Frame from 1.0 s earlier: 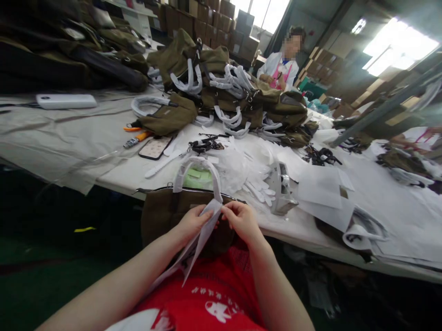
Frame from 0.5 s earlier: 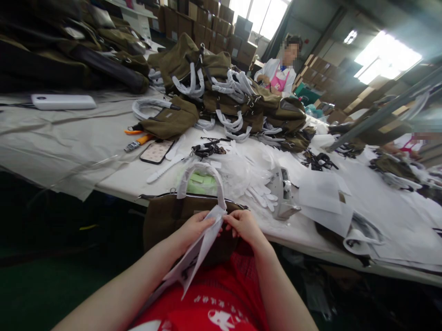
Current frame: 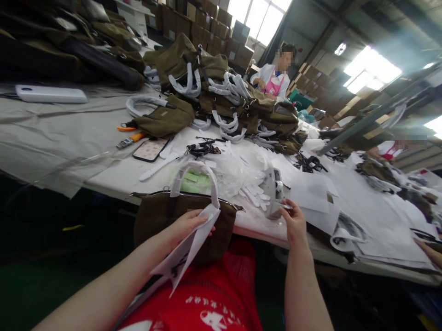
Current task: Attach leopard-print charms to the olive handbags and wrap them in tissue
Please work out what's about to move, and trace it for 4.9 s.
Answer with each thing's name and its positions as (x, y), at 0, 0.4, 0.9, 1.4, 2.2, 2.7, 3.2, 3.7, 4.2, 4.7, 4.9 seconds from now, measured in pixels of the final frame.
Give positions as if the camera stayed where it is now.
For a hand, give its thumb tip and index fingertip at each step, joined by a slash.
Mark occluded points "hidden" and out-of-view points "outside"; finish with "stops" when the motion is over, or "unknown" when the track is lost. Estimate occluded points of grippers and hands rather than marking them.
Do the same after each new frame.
white tissue sheet: (192, 241) (190, 247) (186, 245) (185, 229) (188, 233) (183, 248) (189, 244) (191, 241) stops
left hand: (211, 217)/(213, 217) (210, 217)/(212, 220) (177, 268)/(184, 236) (182, 249)/(182, 226) (163, 277)/(188, 253) (188, 225)/(190, 235) (203, 222)/(201, 232) (202, 228)/(202, 234) (203, 231)/(201, 239) unknown
right hand: (281, 207)/(289, 202) (274, 202)/(281, 199) (200, 237)/(198, 249) (189, 226)/(187, 244) (192, 230)/(188, 248) (183, 240)/(185, 249) (202, 227)/(192, 250) (200, 225)/(198, 251) (283, 198)/(281, 199) (286, 203)/(282, 207) (282, 211)/(279, 218)

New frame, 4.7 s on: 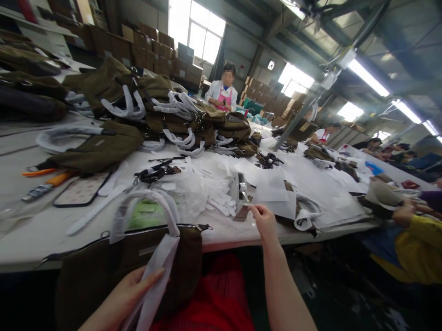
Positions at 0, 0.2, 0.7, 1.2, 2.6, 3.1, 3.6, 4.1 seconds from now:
olive handbag with white-wrapped handles: (131, 275) (132, 275) (136, 269) (132, 269) (127, 276) (124, 279) stops
white tissue sheet: (151, 285) (151, 286) (152, 287) (139, 303) (141, 286) (142, 301) (138, 305) (139, 305)
right hand: (249, 205)/(248, 209) (246, 214)/(247, 222) (157, 272)/(164, 285) (161, 274)/(171, 283) (140, 284)/(138, 307) (145, 279)/(129, 300) outside/(124, 306) (147, 275)/(143, 285)

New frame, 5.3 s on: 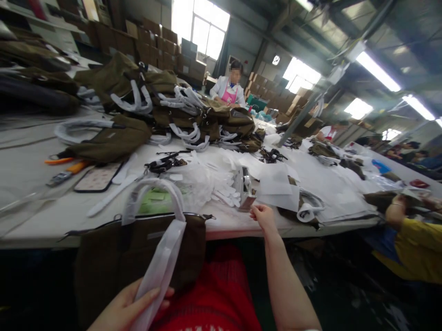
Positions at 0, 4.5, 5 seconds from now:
olive handbag with white-wrapped handles: (142, 260) (302, 196) (302, 196)
olive handbag with white-wrapped handles: (110, 140) (145, 193) (176, 256)
left hand: (160, 286)/(166, 286) (35, 169)/(44, 171) (125, 276)/(133, 254)
right hand: (250, 204)/(253, 212) (245, 225)/(240, 208) (229, 219)/(220, 225)

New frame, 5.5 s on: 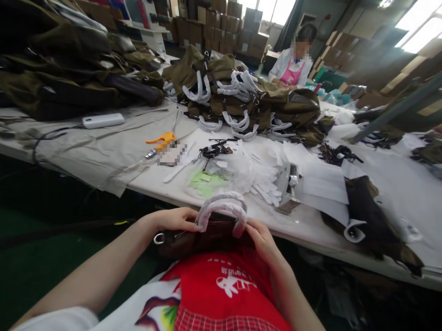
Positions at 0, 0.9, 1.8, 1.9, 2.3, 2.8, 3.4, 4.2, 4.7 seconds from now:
olive handbag with white-wrapped handles: (204, 237) (208, 239) (201, 238) (201, 239) (198, 241) (201, 235) (198, 237) (201, 242) (199, 247)
left hand: (201, 231)/(207, 230) (207, 214)/(206, 212) (193, 219)/(197, 211) (193, 219)/(197, 211) (187, 216)/(193, 214) (188, 220)/(194, 219) (187, 218)/(193, 215) (196, 222)/(201, 219) (198, 228)/(200, 225)
right hand: (247, 225)/(241, 234) (197, 238)/(191, 243) (205, 230)/(205, 229) (201, 231)/(198, 229) (187, 251)/(189, 251) (205, 179)/(206, 177) (203, 176)/(203, 177) (205, 235)/(204, 238) (211, 234)/(209, 239)

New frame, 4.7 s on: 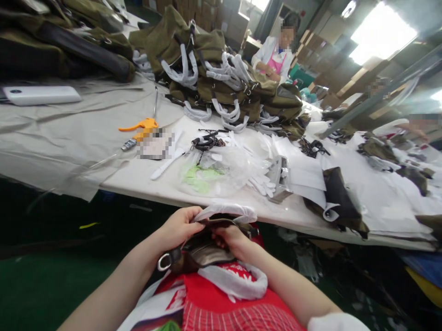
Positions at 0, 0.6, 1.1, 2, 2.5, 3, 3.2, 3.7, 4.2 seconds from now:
olive handbag with white-wrapped handles: (206, 246) (202, 245) (209, 242) (213, 231) (208, 217) (209, 216) (209, 216) (214, 218) (216, 219)
left hand: (207, 227)/(207, 224) (201, 228)/(202, 221) (190, 234)/(208, 223) unknown
right hand: (212, 230)/(212, 236) (185, 251)/(182, 254) (194, 234)/(192, 242) (219, 213)/(214, 195) (278, 206)/(275, 208) (282, 210)/(279, 208) (283, 208)/(280, 207) (319, 205)/(314, 208) (304, 190)/(298, 193)

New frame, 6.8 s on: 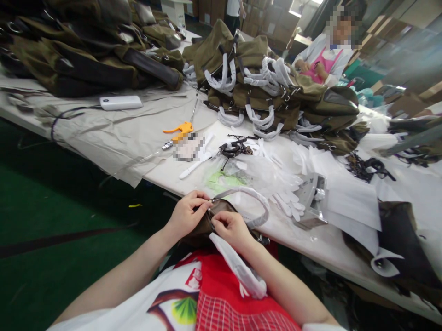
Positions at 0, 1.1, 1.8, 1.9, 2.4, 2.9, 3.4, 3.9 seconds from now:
olive handbag with white-wrapped handles: (214, 228) (210, 230) (215, 229) (216, 230) (218, 234) (214, 236) (207, 231) (202, 233)
left hand: (209, 203)/(212, 208) (202, 212)/(212, 211) (202, 211)/(209, 213) (201, 211)/(208, 214) (206, 217)/(212, 221) (212, 217)/(210, 223) (207, 204)/(208, 209) (222, 165)/(228, 159)
right hand: (215, 223)/(213, 230) (212, 215)/(211, 210) (209, 219)/(210, 218) (209, 221)/(211, 221) (216, 223)/(216, 223) (218, 221)/(215, 220) (220, 216)/(215, 218) (216, 212)/(213, 221)

